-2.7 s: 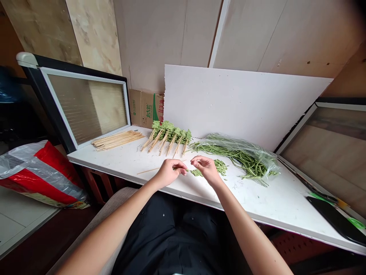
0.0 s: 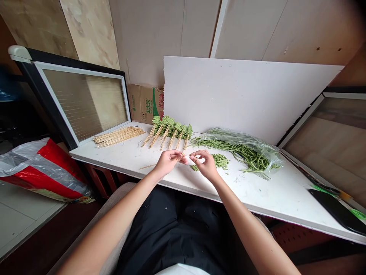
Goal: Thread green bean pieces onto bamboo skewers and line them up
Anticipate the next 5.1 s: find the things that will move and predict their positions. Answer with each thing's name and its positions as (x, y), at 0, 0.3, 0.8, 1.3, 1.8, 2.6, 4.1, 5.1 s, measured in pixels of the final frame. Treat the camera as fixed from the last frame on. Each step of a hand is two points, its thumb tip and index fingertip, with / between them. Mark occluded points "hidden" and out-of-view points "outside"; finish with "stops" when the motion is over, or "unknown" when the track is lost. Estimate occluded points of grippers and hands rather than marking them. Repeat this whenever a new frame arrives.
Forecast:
bamboo skewer with green bean pieces: (165, 161) (165, 162) (165, 162) (164, 160) (174, 149) (176, 149) (173, 147) (177, 150)
green bean piece: hidden (195, 166) (186, 159) (202, 149) (211, 142) (210, 143) (208, 143) (214, 142)
left hand: (185, 154)/(184, 157) (182, 153)/(181, 157) (181, 160)/(180, 159) (157, 160)/(160, 162) (161, 152)/(165, 152) (162, 151)/(167, 152) (156, 151)/(165, 150) (161, 154)/(172, 152)
right hand: (190, 157)/(191, 158) (193, 162)/(193, 165) (186, 159)/(186, 158) (203, 147)/(202, 148) (212, 144)/(209, 142) (210, 145)/(206, 145) (208, 146)/(207, 145) (212, 143)/(211, 145)

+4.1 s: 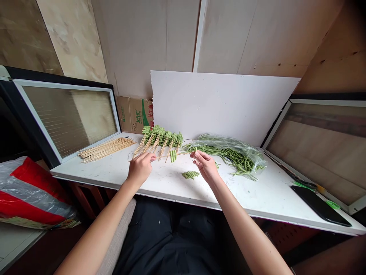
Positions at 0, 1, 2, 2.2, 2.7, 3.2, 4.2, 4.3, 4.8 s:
bamboo skewer with green bean pieces: (162, 157) (167, 159) (167, 161) (169, 162) (171, 162) (170, 163) (168, 160) (168, 160) (162, 156)
green bean piece: (195, 150) (200, 149) (199, 149) (192, 155) (188, 156) (187, 157) (185, 158) (185, 157) (181, 152)
left hand: (145, 161)/(155, 160) (151, 164)/(161, 161) (154, 166)/(163, 164) (155, 167)/(165, 165) (158, 167)/(167, 166) (163, 164)/(166, 167) (159, 160)/(164, 164) (158, 160)/(164, 164) (155, 157)/(159, 160)
right hand: (195, 153)/(195, 152) (198, 150)/(198, 152) (198, 150)/(199, 153) (192, 155)/(194, 158) (188, 157)/(190, 162) (187, 159)/(188, 159) (187, 156)/(188, 161) (187, 157)/(189, 163) (186, 162)/(185, 162)

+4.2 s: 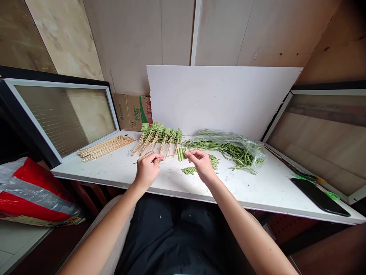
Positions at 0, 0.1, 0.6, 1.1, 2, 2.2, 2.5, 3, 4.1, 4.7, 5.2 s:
bamboo skewer with green bean pieces: (166, 157) (166, 157) (160, 153) (159, 153) (164, 153) stops
green bean piece: (184, 154) (184, 154) (180, 149) (177, 147) (180, 148) stops
green bean piece: hidden hidden hidden (196, 168) (203, 143) (200, 143) (200, 143) (200, 143) (197, 145) (196, 145) (199, 144)
left hand: (158, 157)/(163, 160) (157, 157)/(163, 161) (153, 154)/(158, 157) (154, 153)/(157, 155) (156, 154)/(160, 156) (156, 154)/(160, 156) (156, 154)/(160, 156) (155, 155)/(160, 157) (150, 155)/(157, 158) stops
right hand: (185, 152)/(187, 157) (185, 153)/(188, 158) (185, 158)/(184, 158) (198, 168)/(196, 170) (204, 144)/(200, 143) (203, 145)/(199, 143) (202, 144)/(198, 143) (202, 144)/(198, 144) (197, 146)/(196, 148) (194, 147)/(195, 149) (199, 145)/(199, 147)

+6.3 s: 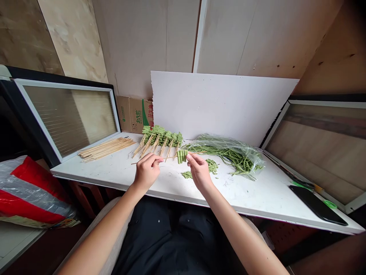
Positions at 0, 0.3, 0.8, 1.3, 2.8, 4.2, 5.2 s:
green bean piece: hidden hidden (193, 174) (197, 158) (205, 148) (205, 149) (199, 149)
right hand: (187, 156)/(187, 160) (194, 157)/(194, 156) (191, 178)/(195, 174) (196, 160)/(197, 161) (206, 150)/(205, 153) (205, 149)/(202, 151) (199, 150)/(197, 152)

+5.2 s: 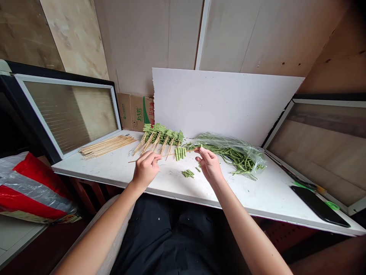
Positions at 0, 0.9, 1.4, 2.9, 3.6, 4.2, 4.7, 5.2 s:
green bean piece: (201, 147) (187, 153) (183, 150) (183, 152) stops
green bean piece: (198, 170) hidden hidden (198, 169) (204, 148) (204, 147) (204, 147) (200, 148)
right hand: (200, 148)/(199, 150) (185, 157)/(186, 158) unknown

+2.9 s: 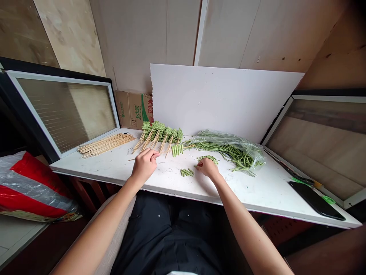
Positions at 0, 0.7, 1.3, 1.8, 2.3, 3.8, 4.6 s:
green bean piece: (198, 166) (203, 145) (203, 144) (203, 144) (200, 145) (198, 145) (197, 147)
right hand: (197, 169)/(198, 168) (204, 146)/(201, 146) (202, 146)/(199, 147) (203, 147)/(199, 148) (200, 147)/(199, 151) (197, 147)/(196, 151) (196, 150)/(196, 152)

